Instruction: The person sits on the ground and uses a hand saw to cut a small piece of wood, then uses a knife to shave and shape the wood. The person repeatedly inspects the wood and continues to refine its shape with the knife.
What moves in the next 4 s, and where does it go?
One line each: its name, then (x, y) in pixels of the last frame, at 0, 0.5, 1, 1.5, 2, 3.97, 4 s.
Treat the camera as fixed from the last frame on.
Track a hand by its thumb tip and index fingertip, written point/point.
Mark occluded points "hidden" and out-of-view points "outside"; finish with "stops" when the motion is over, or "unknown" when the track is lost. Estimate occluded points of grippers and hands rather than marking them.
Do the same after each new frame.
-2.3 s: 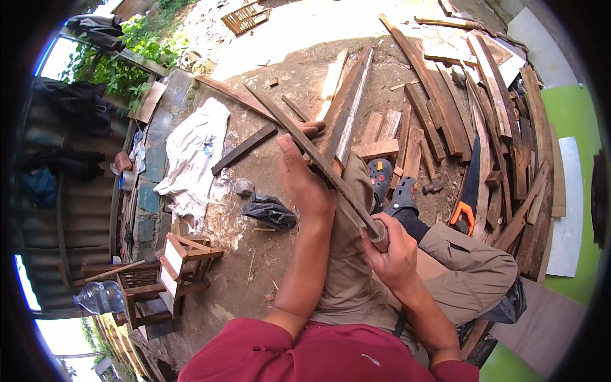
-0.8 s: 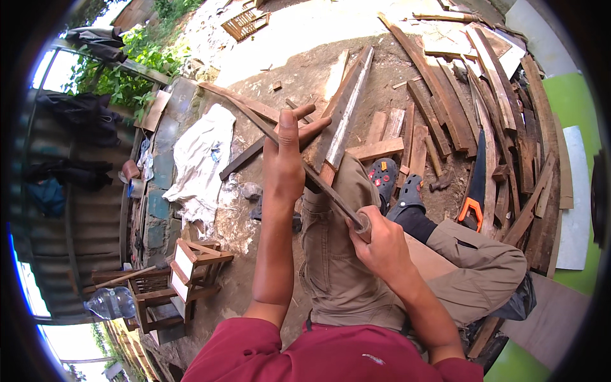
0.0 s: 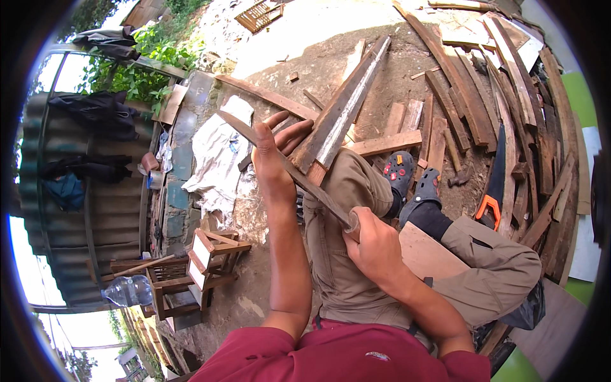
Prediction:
machete with wooden handle: (291, 170) (294, 165) (274, 175) (275, 179) (373, 115) (496, 182) (496, 182)
long wooden beam with white stripe: (339, 107) (343, 107) (331, 108) (320, 119) (335, 115) (358, 99) (357, 100)
left hand: (253, 124)/(289, 116) (252, 112)/(310, 100) (231, 126)/(286, 122) (226, 133)/(274, 130) (316, 175)/(303, 144) (268, 178)/(279, 151) (268, 181)/(281, 155)
right hand: (348, 230)/(354, 210) (361, 219)/(363, 197) (336, 227)/(340, 207) (325, 226)/(328, 215) (353, 208)/(364, 209) (443, 155)/(454, 154) (440, 153)/(452, 153)

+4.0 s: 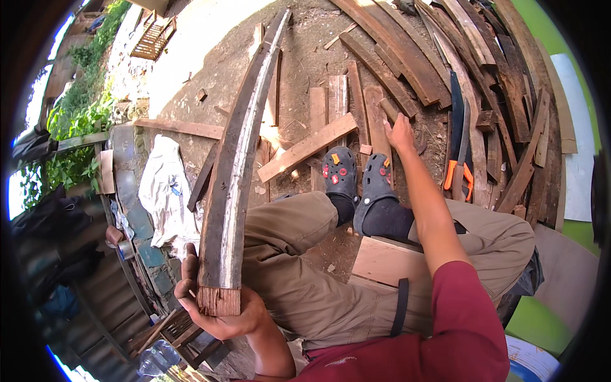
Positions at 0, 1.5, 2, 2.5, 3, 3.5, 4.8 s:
long wooden beam with white stripe: (240, 143) (212, 204) (220, 198) (213, 201) (218, 201) (220, 208) (231, 204)
claw hammer with wooden handle: (395, 120) (203, 322) outside outside outside outside outside
left hand: (186, 304)/(183, 270) (207, 264)/(202, 231) (206, 266)/(205, 231) (206, 269)/(208, 234) (215, 268)/(220, 236) (216, 269)/(221, 238) (243, 263)/(228, 240)
right hand: (385, 121)/(398, 116) (129, 256)/(174, 247) outside/(226, 323) outside/(252, 333) (265, 380)/(255, 350) outside/(262, 308) (327, 349)/(312, 322)

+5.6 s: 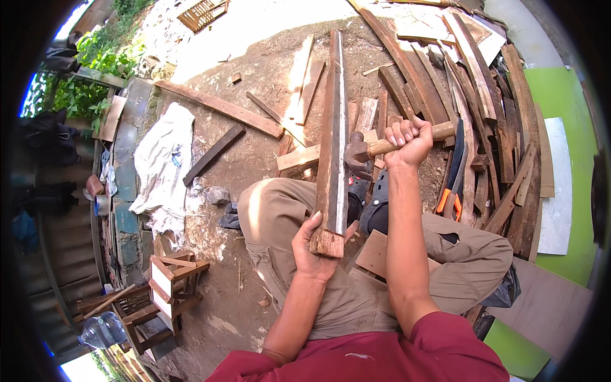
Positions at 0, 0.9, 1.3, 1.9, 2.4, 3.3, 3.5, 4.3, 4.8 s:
machete with wooden handle: (459, 172) (459, 172) (458, 172) (473, 132) hidden hidden hidden hidden hidden
long wooden beam with white stripe: (333, 134) (390, 105) (366, 40) outside outside hidden hidden outside hidden
claw hammer with wooden handle: (393, 143) (434, 187) (421, 196) stops
left hand: (314, 213)/(331, 199) (387, 197)/(274, 115) (369, 82)/(309, 3) (378, 6)/outside unknown
right hand: (418, 116)/(417, 134) (404, 185)/(413, 179) (440, 195)/(452, 196) (447, 157)/(446, 159) unknown

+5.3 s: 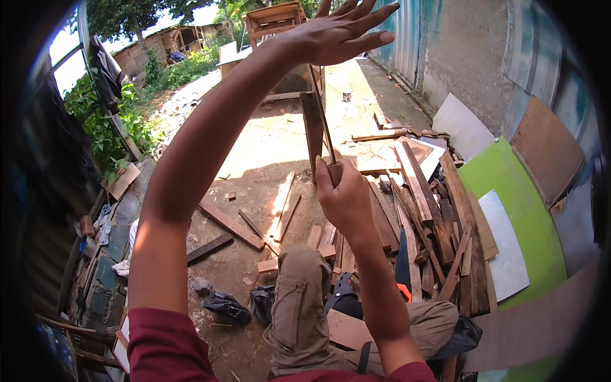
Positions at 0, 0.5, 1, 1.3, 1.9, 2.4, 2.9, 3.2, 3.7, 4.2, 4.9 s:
machete with wooden handle: (322, 110) (329, 106) (327, 120) (327, 137) (323, 150) (364, 142) (333, 147) (346, 148) (336, 143) (358, 149) (370, 146)
long wooden beam with white stripe: (312, 129) (318, 132) (317, 142) (317, 145) (321, 163) (321, 158) (323, 165) (321, 166) (327, 171) (327, 174) (336, 178)
left hand: (398, 40)/outside (400, 17)/outside (394, 44)/(396, 17) (386, 75)/(385, 45) (312, 170)/(303, 141) (325, 163)/(308, 128) (327, 174)/(315, 139) (323, 185)/(309, 147) (329, 189)/(317, 150) (328, 192)/(314, 153) (336, 196)/(326, 157)
right hand: (317, 162)/(329, 180) (326, 161)/(338, 176) (327, 177)/(336, 193) (329, 191)/(340, 203) (318, 220)/(325, 232) (332, 207)/(340, 215) (332, 209)/(338, 214) (334, 220)/(338, 226) (329, 218)/(335, 221) (332, 218)/(338, 224) (344, 225)/(347, 231)

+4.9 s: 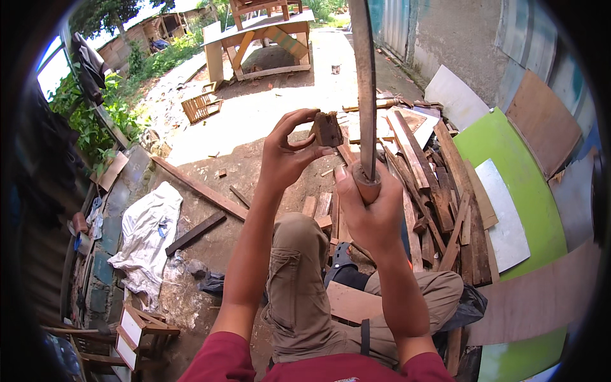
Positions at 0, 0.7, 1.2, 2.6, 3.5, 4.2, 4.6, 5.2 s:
machete with wooden handle: (367, 91) (348, 90) (346, 134) (319, 114) (330, 116) (350, 113) (396, 109) (351, 101)
long wooden beam with white stripe: (330, 132) (327, 130) (325, 144) (312, 144) (326, 144) (323, 156) (325, 147) (318, 147)
left hand: (332, 151)/(318, 110) (328, 150)/(315, 109) (325, 167)/(313, 124) (315, 170)/(300, 125) (328, 167)/(316, 126) (324, 179)/(313, 137) (326, 169)/(316, 128) (318, 169)/(307, 129)
right hand: (343, 177)/(347, 186) (332, 179)/(339, 187) (335, 198)/(338, 204) (313, 199)/(323, 204) (331, 199)/(337, 204) (327, 208)/(332, 217) (339, 201)/(348, 211) (330, 201)/(333, 210)

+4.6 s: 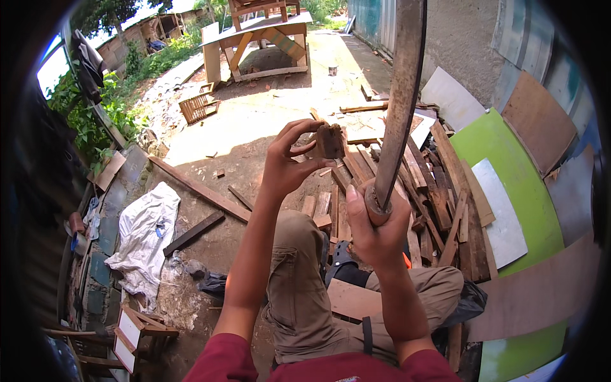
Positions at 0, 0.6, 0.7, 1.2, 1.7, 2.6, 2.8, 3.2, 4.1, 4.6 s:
machete with wooden handle: (401, 105) (358, 98) (403, 106) (338, 131) (332, 121) (287, 125) (280, 149) (279, 145) (278, 134) (275, 155)
long wooden beam with white stripe: (330, 142) (324, 143) (324, 142) (322, 146) (331, 142) (296, 168) (295, 170) (295, 173) (297, 160) (296, 165)
left hand: (331, 164)/(321, 124) (323, 164)/(313, 125) (324, 163)/(312, 123) (324, 165)/(313, 126) (329, 165)/(318, 125) (291, 190)/(269, 149) (288, 194)/(261, 153) (286, 207)/(255, 163) (286, 195)/(250, 156) (286, 201)/(249, 161)
right hand: (347, 193)/(355, 204) (337, 194)/(340, 203) (347, 194)/(349, 202) (328, 207)/(340, 215) (329, 197)/(334, 205) (303, 218)/(310, 221) (303, 222)/(311, 225) (308, 223)/(317, 226) (307, 221)/(312, 223) (304, 222)/(310, 223)

